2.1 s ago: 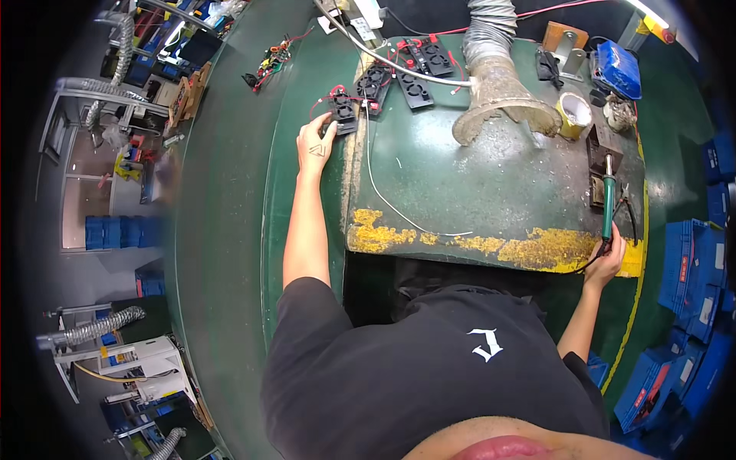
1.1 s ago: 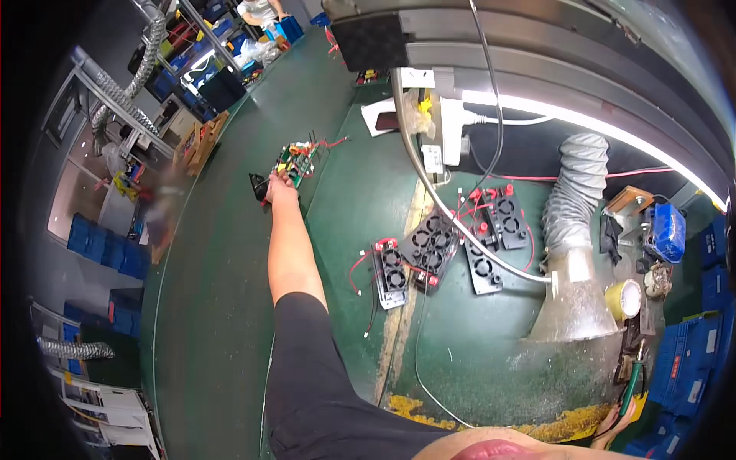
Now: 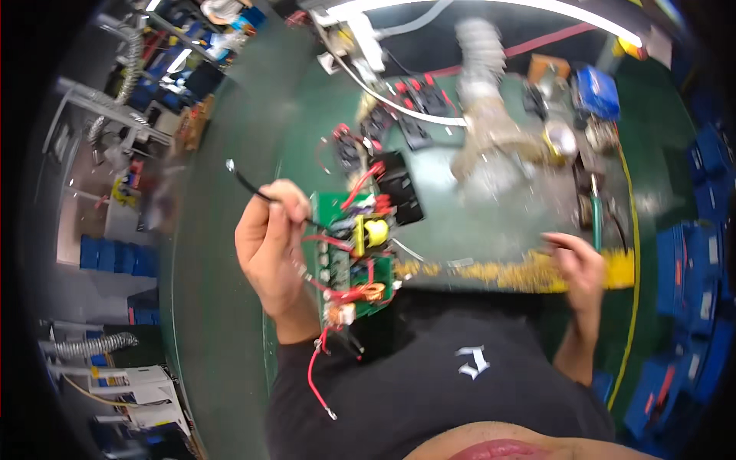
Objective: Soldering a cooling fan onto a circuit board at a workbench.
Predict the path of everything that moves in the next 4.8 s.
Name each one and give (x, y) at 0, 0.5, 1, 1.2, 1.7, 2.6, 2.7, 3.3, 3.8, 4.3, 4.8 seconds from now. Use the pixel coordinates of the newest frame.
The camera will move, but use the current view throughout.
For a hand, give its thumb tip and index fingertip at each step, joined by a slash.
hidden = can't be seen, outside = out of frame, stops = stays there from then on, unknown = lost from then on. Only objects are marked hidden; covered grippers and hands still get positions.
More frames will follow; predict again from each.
green circuit board with wires: (352, 255) (495, 252) (493, 249) (493, 250) (488, 253) (498, 239) stops
black dual cooling fan panel: (397, 186) (540, 205) (521, 201) (515, 198) (513, 198) (521, 185) stops
green-handled soldering iron: (596, 213) (596, 213) (596, 213) (596, 213) (596, 213) (596, 213) (596, 213) (596, 213) (603, 215) (622, 245) (586, 249)
silver solder wire: (408, 251) (408, 251) (408, 251) (408, 251) (408, 251) (408, 251) (388, 226) (322, 252) (460, 214) (449, 214) (444, 218)
left hand: (277, 203)/(293, 204) (459, 206)/(463, 216) (471, 214)/(473, 214) (476, 213)/(481, 210) (472, 217)/(476, 219) (428, 250)/(439, 238) (419, 269)/(427, 256) (384, 272)/(385, 267) (490, 243)/(510, 229) (497, 230)/(512, 216) (502, 230)/(511, 218)
right hand: (567, 253)/(554, 243) (508, 254)/(512, 257) (534, 214)/(547, 208) (535, 211)/(540, 200) (531, 186)/(533, 186) (545, 183)/(548, 179) (543, 191)/(542, 186) (623, 220)/(621, 209) (600, 224)/(607, 210) (651, 273)/(633, 250) (616, 263)/(601, 252)

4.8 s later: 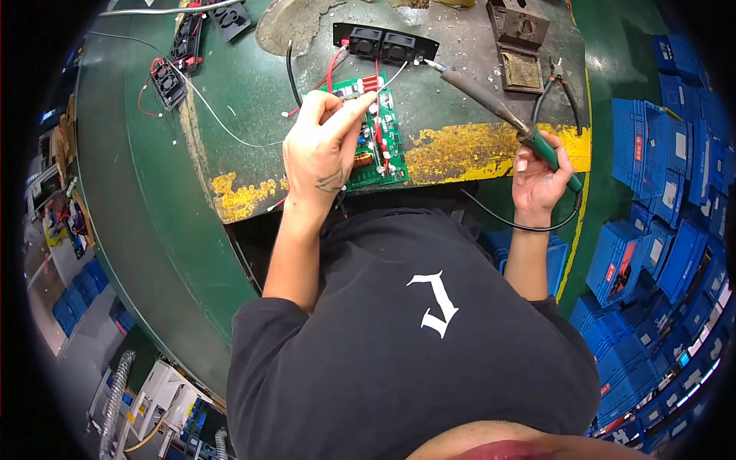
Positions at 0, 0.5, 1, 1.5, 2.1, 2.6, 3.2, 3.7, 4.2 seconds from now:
green-handled soldering iron: (517, 124) (527, 119) (558, 140) (562, 138) (555, 133) (551, 138) (559, 150) (579, 150) (543, 140)
silver solder wire: (247, 144) (271, 118) (324, 81) (334, 75) (343, 84) (345, 88) (344, 87) (340, 94) (265, 153)
left hand: (361, 116)/(370, 97) (391, 120)/(409, 95) (458, 98)/(482, 83) (469, 94)/(493, 78) (478, 99)/(497, 89) (479, 104)/(492, 90) (482, 103)/(491, 90) (472, 106)/(493, 91) (386, 121)/(397, 103)
right hand: (565, 149)/(542, 131) (572, 150)/(553, 129) (588, 173)/(573, 152) (591, 172)/(575, 150) (578, 171)/(571, 149) (565, 176)/(564, 156) (578, 191)/(576, 169) (608, 192)/(594, 167) (590, 178)/(567, 152)

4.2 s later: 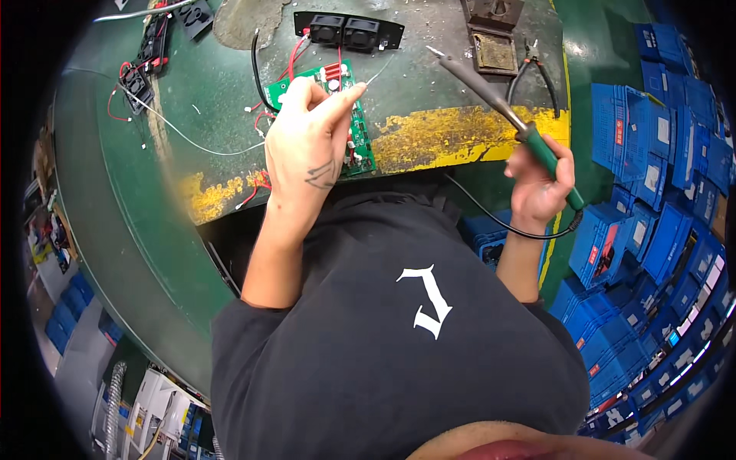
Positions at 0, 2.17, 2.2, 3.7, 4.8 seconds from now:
black dual cooling fan panel: (348, 32) (348, 32) (348, 32) (407, 21) (389, 32)
green-handled soldering iron: (517, 123) (474, 105) (473, 105) (516, 145) (532, 160)
silver solder wire: (219, 153) (222, 144) (221, 145) (187, 117) (202, 144)
left hand: (348, 109)/(359, 90) (347, 100)/(353, 86) (347, 104)/(353, 89) (373, 66)/(377, 56) (368, 55)/(363, 47)
right hand: (569, 161)/(544, 134) (523, 133)/(500, 112) (524, 134)/(501, 113) (552, 193)/(535, 162) (564, 212)/(553, 177)

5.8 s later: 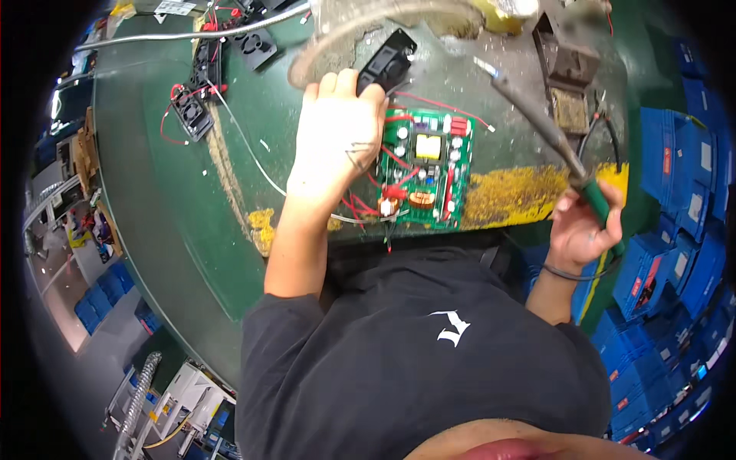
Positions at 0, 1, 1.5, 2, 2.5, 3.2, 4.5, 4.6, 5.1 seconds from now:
black dual cooling fan panel: (384, 64) (390, 99) (393, 99) (396, 103) (388, 103) stops
green-handled soldering iron: (575, 170) (570, 173) (562, 172) (566, 163) (565, 165) (539, 154) stops
left hand: (377, 104)/(369, 101) (407, 120)/(401, 113) (417, 130)/(405, 126) (431, 119)/(417, 120) (435, 120)/(419, 119) (449, 118)/(441, 113) (445, 114)/(435, 113) (445, 112)/(435, 110) (440, 112)/(432, 106)
right hand: (620, 217)/(603, 181) (612, 227)/(597, 191) (606, 221)/(590, 185) (611, 208)/(594, 175) (611, 211)/(593, 177) (593, 181)/(565, 156) (586, 183)/(561, 157) (587, 182)/(561, 155) (588, 176)/(563, 151)

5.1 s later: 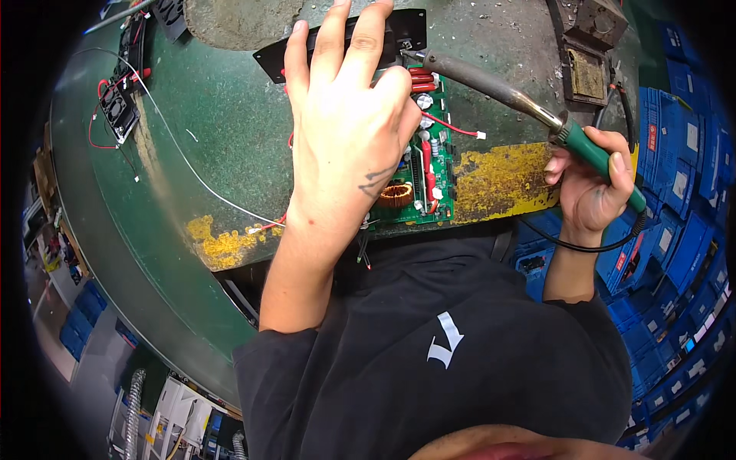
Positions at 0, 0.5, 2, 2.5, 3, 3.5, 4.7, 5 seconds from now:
black dual cooling fan panel: (343, 44) (346, 46) (351, 47) (350, 45) (347, 45) (370, 44) (366, 35) (402, 30)
green-handled soldering iron: (554, 124) (563, 103) hidden (565, 111) (569, 112) (580, 139) (563, 136) (563, 137)
left hand: (427, 63)/(416, 52) (437, 72)/(425, 64) (444, 62)/(433, 45) (438, 62)/(428, 47) (430, 69)/(423, 46) (455, 77)/(441, 60) (435, 82)/(404, 74) (464, 88)/(435, 77)
right hand: (620, 160)/(588, 125) (636, 127)/(596, 98) unknown

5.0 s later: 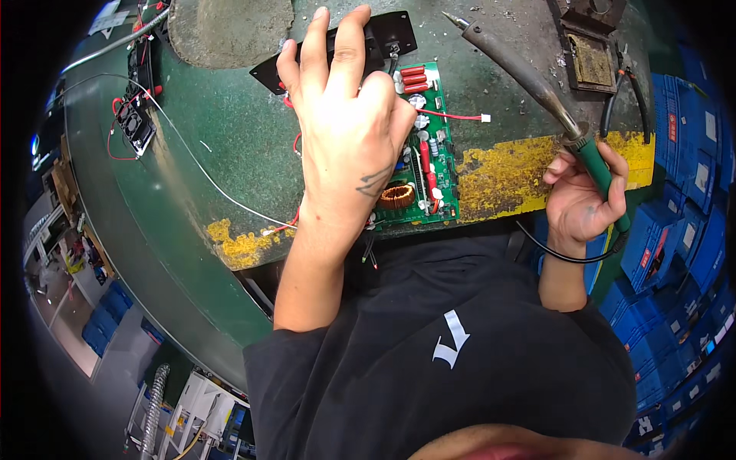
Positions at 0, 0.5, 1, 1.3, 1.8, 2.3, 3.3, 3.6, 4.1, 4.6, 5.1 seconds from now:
green circuit board with wires: (419, 147) (419, 147) (386, 157) (380, 161) (219, 285) (170, 319) (208, 358) (208, 358) (208, 358) (208, 358) hidden
black dual cooling fan panel: (333, 51) (303, 78) (223, 120) (204, 130) (104, 385) (132, 364) (198, 366) (198, 366) (198, 366) (198, 366) hidden
green-handled soldering iron: (570, 129) (565, 117) (568, 121) (569, 122) (566, 106) (569, 104) (533, 47) (516, 62) (528, 83) (556, 118) (552, 116)
silver solder wire: (221, 191) (221, 191) (221, 191) (221, 191) (221, 191) (221, 191) (221, 191) (237, 232) (225, 213) (215, 235) (205, 230)
left hand: (445, 87)/(412, 79) (405, 89)/(387, 90) (320, 132)/(304, 125) (301, 141)/(290, 133) (182, 293)/(177, 281) (146, 354)/(146, 347) (229, 311)/(218, 303) (266, 280)/(259, 262) (282, 257)/(280, 248) (281, 258)/(274, 256) (266, 248)/(260, 239)
right hand: (626, 184)/(603, 140) (622, 181)/(598, 136) (623, 180)/(600, 134) (623, 180)/(600, 134) (623, 169)/(600, 129) (624, 164)/(600, 123) (612, 104)/(572, 64) (593, 114)/(557, 74) (600, 141)/(571, 96) (609, 178)/(592, 143) (610, 172)/(591, 140)

